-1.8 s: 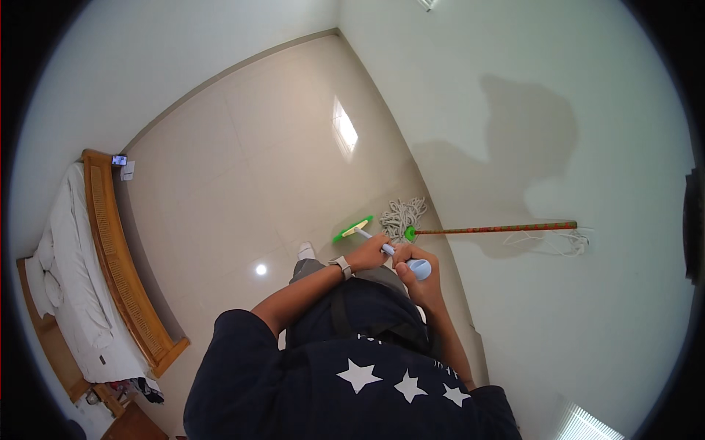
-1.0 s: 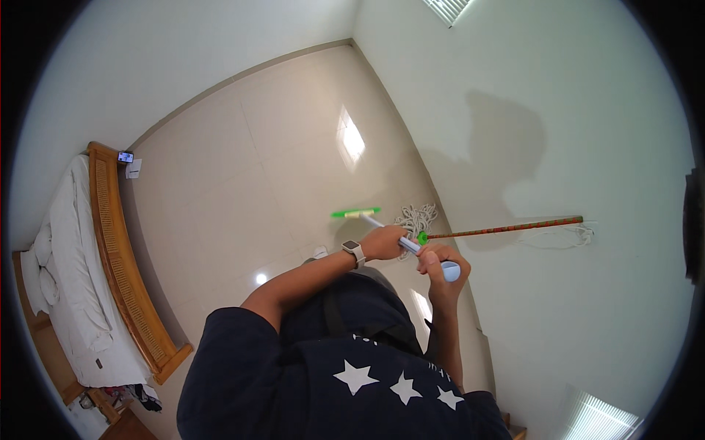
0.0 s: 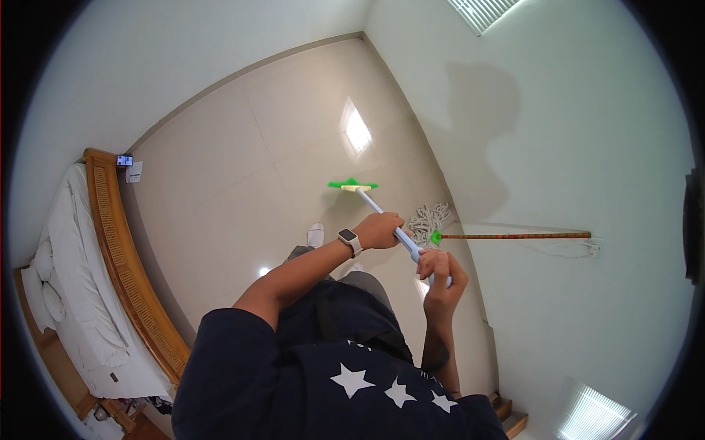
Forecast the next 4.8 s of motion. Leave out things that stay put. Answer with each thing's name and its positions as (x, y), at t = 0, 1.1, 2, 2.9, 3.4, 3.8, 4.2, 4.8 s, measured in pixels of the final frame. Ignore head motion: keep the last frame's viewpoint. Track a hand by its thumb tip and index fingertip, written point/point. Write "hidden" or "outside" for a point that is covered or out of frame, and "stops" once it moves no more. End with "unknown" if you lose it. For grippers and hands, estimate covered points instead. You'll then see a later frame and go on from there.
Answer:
green broom with light blue handle: (378, 209) (362, 240) (287, 270) (241, 318) (265, 281) (223, 325) (201, 338) (206, 308)
left hand: (407, 236)/(392, 234) (384, 251)/(378, 248) (315, 279)/(315, 272) (281, 311)/(277, 309) (292, 282)/(287, 284) (274, 309)/(265, 314) (239, 324)/(237, 328) (247, 300)/(244, 303)
right hand: (442, 253)/(426, 275) (389, 298)/(388, 300) (298, 327)/(301, 328) (284, 331)/(292, 347) (253, 353)/(264, 356) (240, 372)/(258, 384) (212, 366)/(226, 375) (195, 372)/(207, 377)

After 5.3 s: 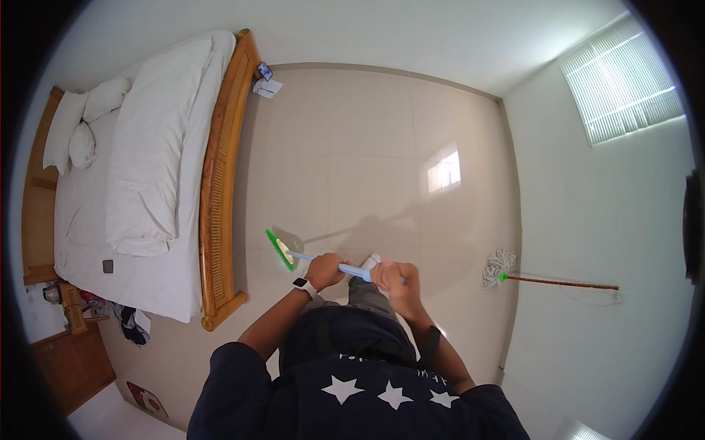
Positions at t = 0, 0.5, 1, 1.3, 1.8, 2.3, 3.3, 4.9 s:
green broom with light blue handle: (308, 258) (341, 235) (265, 258) (287, 257) (340, 233) (237, 229) (245, 215) (228, 195)
left hand: (352, 264)/(338, 271) (362, 253)/(351, 255) (316, 269)/(303, 272) (325, 265)/(319, 267) (370, 252)/(358, 254) (284, 242)/(276, 243) (298, 232)/(286, 240) (265, 212)/(264, 207)
right hand: (384, 262)/(387, 286) (314, 282)/(322, 293) (333, 271)/(333, 299) (318, 271)/(325, 292) (334, 279)/(342, 293) (294, 236)/(292, 264) (256, 235)/(262, 260) (259, 183)/(260, 201)

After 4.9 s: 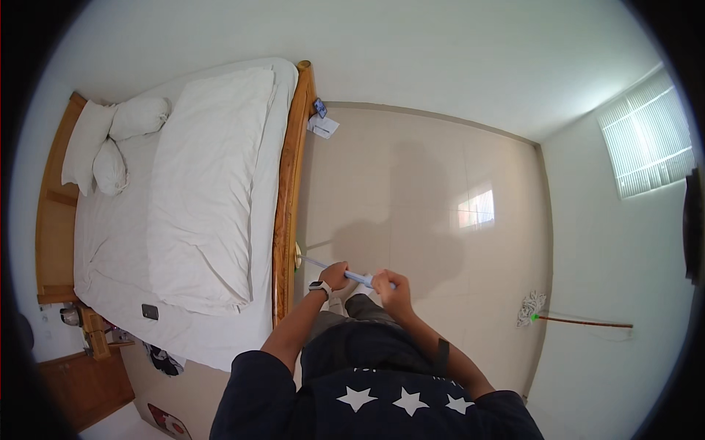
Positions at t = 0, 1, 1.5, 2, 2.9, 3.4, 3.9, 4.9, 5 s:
green broom with light blue handle: (323, 265) (359, 213) (343, 202) (379, 183) (398, 167) (389, 137) (346, 145) (371, 91) (365, 90)
left hand: (350, 276)/(349, 271) (380, 239)/(381, 236) (363, 228)/(362, 224) (390, 218)/(394, 215) (404, 201)/(404, 198) (408, 169)/(405, 169) (365, 173)/(365, 169) (394, 124)/(386, 127) (391, 121)/(382, 124)
right hand: (381, 271)/(379, 287) (400, 233)/(399, 250) (362, 211)/(368, 227) (369, 195)/(374, 209) (391, 168)/(397, 183) (426, 131)/(429, 151) (390, 140)/(388, 155) (392, 73)/(395, 85) (400, 74)/(402, 87)

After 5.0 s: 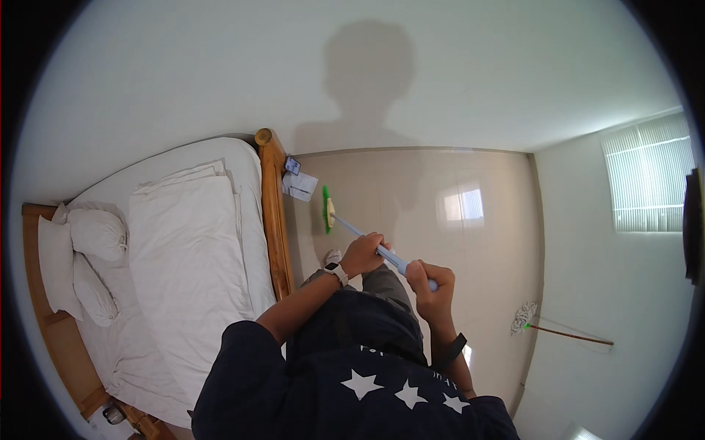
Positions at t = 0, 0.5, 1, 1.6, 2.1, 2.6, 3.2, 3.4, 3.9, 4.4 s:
green broom with light blue handle: (356, 232) (355, 218) (415, 194) (421, 184) (405, 166) (446, 151) (402, 151) (423, 155) (476, 152) (421, 167)
left hand: (389, 247)/(378, 249) (384, 234)/(375, 235) (421, 218)/(418, 216) (433, 207)/(425, 207) (411, 193)/(407, 192) (451, 185)/(441, 183) (408, 184)/(402, 182) (422, 185)/(417, 185) (469, 182)/(463, 182) (431, 192)/(423, 193)
right hand: (413, 263)/(415, 285) (426, 240)/(425, 261) (433, 216)/(440, 231) (480, 200)/(483, 218) (438, 173)/(443, 189) (472, 160)/(476, 177) (440, 159)/(441, 174) (444, 159)/(447, 173) (504, 161)/(505, 176) (488, 170)/(483, 186)

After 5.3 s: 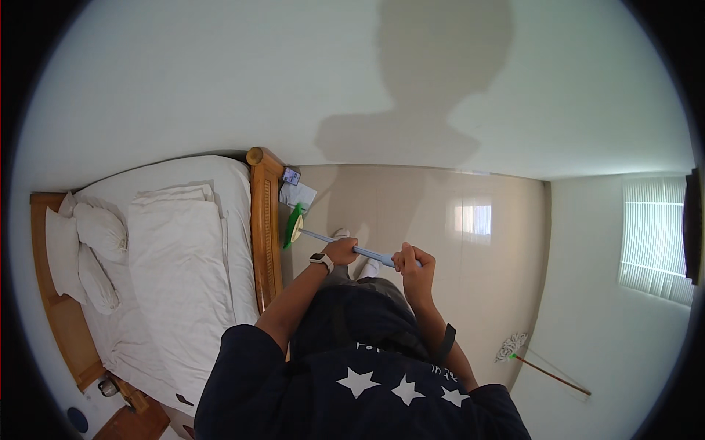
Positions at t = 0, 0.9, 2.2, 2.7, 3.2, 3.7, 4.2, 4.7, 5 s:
green broom with light blue handle: (326, 239) (327, 271) (350, 338) (324, 327) (341, 350) (334, 366) (318, 338) (306, 325) (303, 321)
left hand: (359, 252)/(353, 250) (356, 269)/(350, 269) (380, 331)/(372, 333) (350, 321)/(344, 324) (367, 349)/(366, 348) (367, 355)/(359, 356) (350, 324)/(342, 325) (336, 313)/(330, 311) (328, 313)/(326, 311)
right hand: (405, 243)/(401, 267) (399, 281)/(402, 298) (416, 381)/(419, 394) (371, 368)/(380, 379) (374, 392)/(378, 404) (387, 411)/(391, 418) (366, 378)/(373, 386) (340, 378)/(347, 379) (333, 381)/(335, 380)

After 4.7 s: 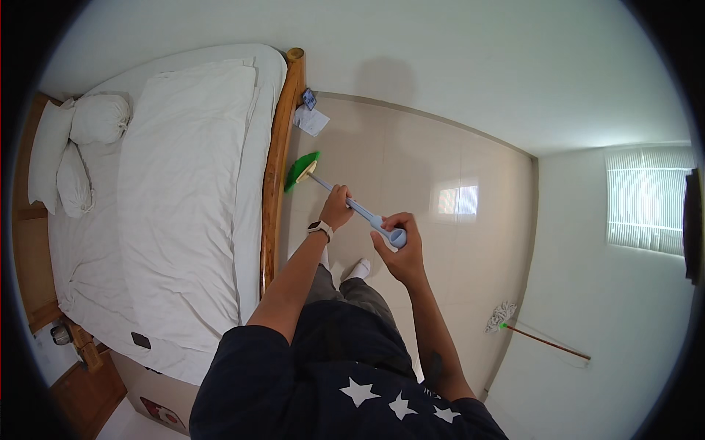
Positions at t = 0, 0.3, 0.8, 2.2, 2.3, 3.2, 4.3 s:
green broom with light blue handle: (329, 188) (328, 179) (333, 200) (339, 245) (333, 237) (330, 213) (345, 228)
left hand: (353, 202)/(348, 197) (346, 198)/(345, 193) (344, 217)/(348, 213) (371, 250)/(363, 248) (368, 239)/(359, 238) (355, 226)/(351, 221) (363, 242)/(363, 234)
right hand: (379, 228)/(389, 228) (368, 237)/(372, 233) (364, 232)/(370, 239) (412, 301)/(418, 289) (411, 289)/(416, 277) (383, 261)/(387, 255) (396, 273)/(402, 269)

